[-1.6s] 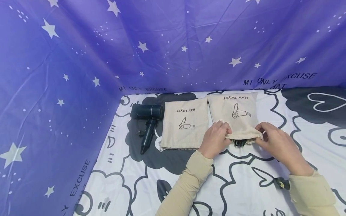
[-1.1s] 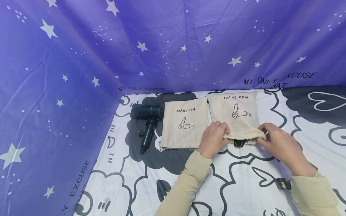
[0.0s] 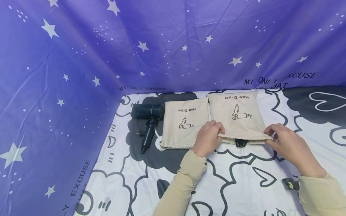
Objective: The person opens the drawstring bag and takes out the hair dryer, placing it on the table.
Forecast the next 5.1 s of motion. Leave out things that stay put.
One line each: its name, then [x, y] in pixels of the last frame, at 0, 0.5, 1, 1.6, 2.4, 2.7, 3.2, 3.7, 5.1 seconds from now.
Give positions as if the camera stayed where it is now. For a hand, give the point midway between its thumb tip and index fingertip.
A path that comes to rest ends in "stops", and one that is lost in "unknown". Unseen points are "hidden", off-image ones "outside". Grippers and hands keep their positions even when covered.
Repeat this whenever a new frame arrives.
beige drawstring hair dryer bag: [237, 116] [237, 117] [237, 117] [237, 117] [237, 117] [237, 117] [237, 118] [237, 118] [246, 121]
left hand: [225, 136] [225, 136] [223, 137] [221, 137] [218, 122] [216, 115] [217, 112] [217, 112] [221, 114]
right hand: [271, 138] [272, 140] [274, 139] [273, 141] [272, 140] [271, 138] [270, 136] [271, 135] [290, 129]

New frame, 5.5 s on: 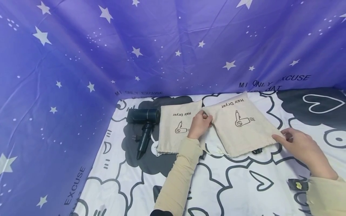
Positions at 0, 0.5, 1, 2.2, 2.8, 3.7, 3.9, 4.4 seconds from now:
beige drawstring hair dryer bag: [241, 124] [243, 125] [242, 126] [235, 125] stops
left hand: [215, 116] [212, 110] [210, 113] [200, 121] [199, 124] [200, 119] stops
right hand: [285, 134] [284, 134] [284, 127] [277, 112] [274, 115] [271, 131] [268, 133] [264, 134]

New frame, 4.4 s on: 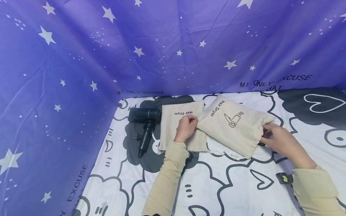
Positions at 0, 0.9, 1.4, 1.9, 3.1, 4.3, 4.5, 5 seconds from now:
right hand: [265, 133] [266, 135] [273, 135] [273, 135] [284, 134] [287, 130] [289, 131] [290, 130]

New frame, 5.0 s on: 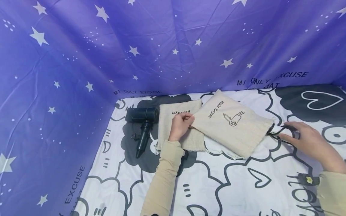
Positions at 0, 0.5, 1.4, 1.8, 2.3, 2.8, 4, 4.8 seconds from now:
white hair dryer with black cord: [276, 133] [275, 130] [275, 130] [275, 130] [277, 131] [266, 146] stops
left hand: [198, 117] [202, 114] [201, 114] [204, 113] [202, 112] [202, 114] [199, 120] [198, 116]
right hand: [288, 128] [279, 128] [285, 130] [280, 129] [283, 131] [288, 133] [294, 137] [296, 133]

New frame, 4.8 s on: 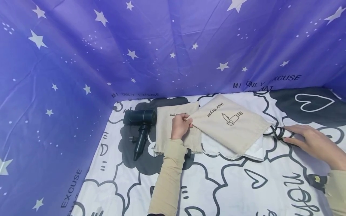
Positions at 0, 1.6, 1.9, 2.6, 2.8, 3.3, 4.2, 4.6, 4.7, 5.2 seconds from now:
beige drawstring hair dryer bag: [230, 124] [224, 123] stops
white hair dryer with black cord: [261, 146] hidden hidden [279, 147] [279, 147] [279, 147] [278, 130] [279, 126] [280, 125] [281, 123]
left hand: [196, 118] [190, 116] [190, 113] [218, 125] [225, 132] [236, 142] [233, 153] stops

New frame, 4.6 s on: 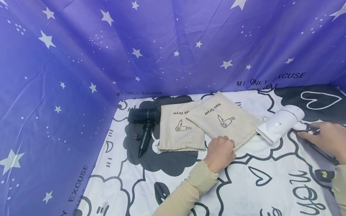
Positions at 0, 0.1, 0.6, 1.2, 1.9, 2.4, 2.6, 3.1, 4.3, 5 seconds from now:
beige drawstring hair dryer bag: [225, 122] [225, 122] [225, 122] [225, 122] [225, 122] [225, 122] [225, 122] [226, 123] [231, 124] [235, 124]
white hair dryer with black cord: [283, 124] [284, 123] [285, 121] [290, 108] stops
left hand: [235, 152] [234, 153] [235, 152] [234, 154] [219, 133] [206, 131] [207, 131] [207, 129] [217, 133] [216, 128]
right hand: [311, 129] [313, 129] [315, 133] [308, 124] [297, 117] [266, 122] [263, 126] [266, 125] [268, 130] [273, 132]

